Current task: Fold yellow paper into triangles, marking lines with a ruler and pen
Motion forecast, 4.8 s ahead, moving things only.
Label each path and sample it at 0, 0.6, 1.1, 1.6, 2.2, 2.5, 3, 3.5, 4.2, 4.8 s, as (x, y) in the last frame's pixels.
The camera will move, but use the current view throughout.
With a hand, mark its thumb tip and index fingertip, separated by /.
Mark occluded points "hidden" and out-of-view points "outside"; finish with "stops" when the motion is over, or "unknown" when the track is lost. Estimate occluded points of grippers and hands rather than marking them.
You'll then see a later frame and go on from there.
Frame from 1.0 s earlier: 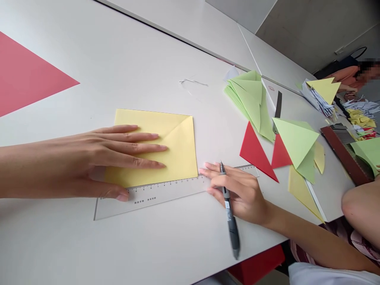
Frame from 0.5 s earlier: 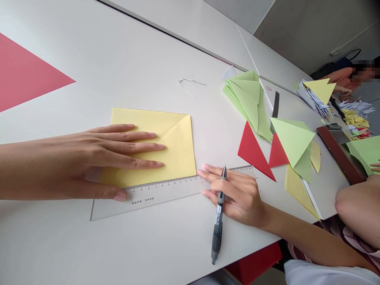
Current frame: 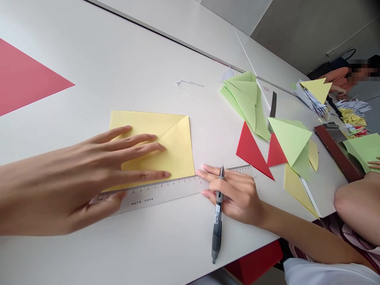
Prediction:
black and grey pen: (218, 215) (219, 214) (219, 213) (218, 219) (219, 224) (219, 222) (219, 221) (219, 222) (218, 221) (219, 218)
clear plastic ruler: (174, 190) (174, 190) (174, 189) (185, 189) (192, 195) (192, 195) (192, 195) (192, 194) (192, 194) (182, 191)
left hand: (122, 196)/(156, 174) (131, 197)/(167, 179) (133, 197)/(169, 178) (139, 205)/(177, 184) (138, 182)/(168, 182) (136, 182)/(166, 180) (136, 182)/(165, 180) (135, 183)/(164, 180) (135, 183)/(165, 180) (137, 191)/(165, 174)
right hand: (205, 190)/(204, 192) (205, 190)/(204, 191) (206, 191)/(203, 190) (207, 192)/(204, 196) (208, 195)/(203, 201) (208, 195)/(202, 200) (208, 194)/(202, 198) (208, 194)/(202, 197) (208, 194)/(202, 198) (207, 192)/(204, 193)

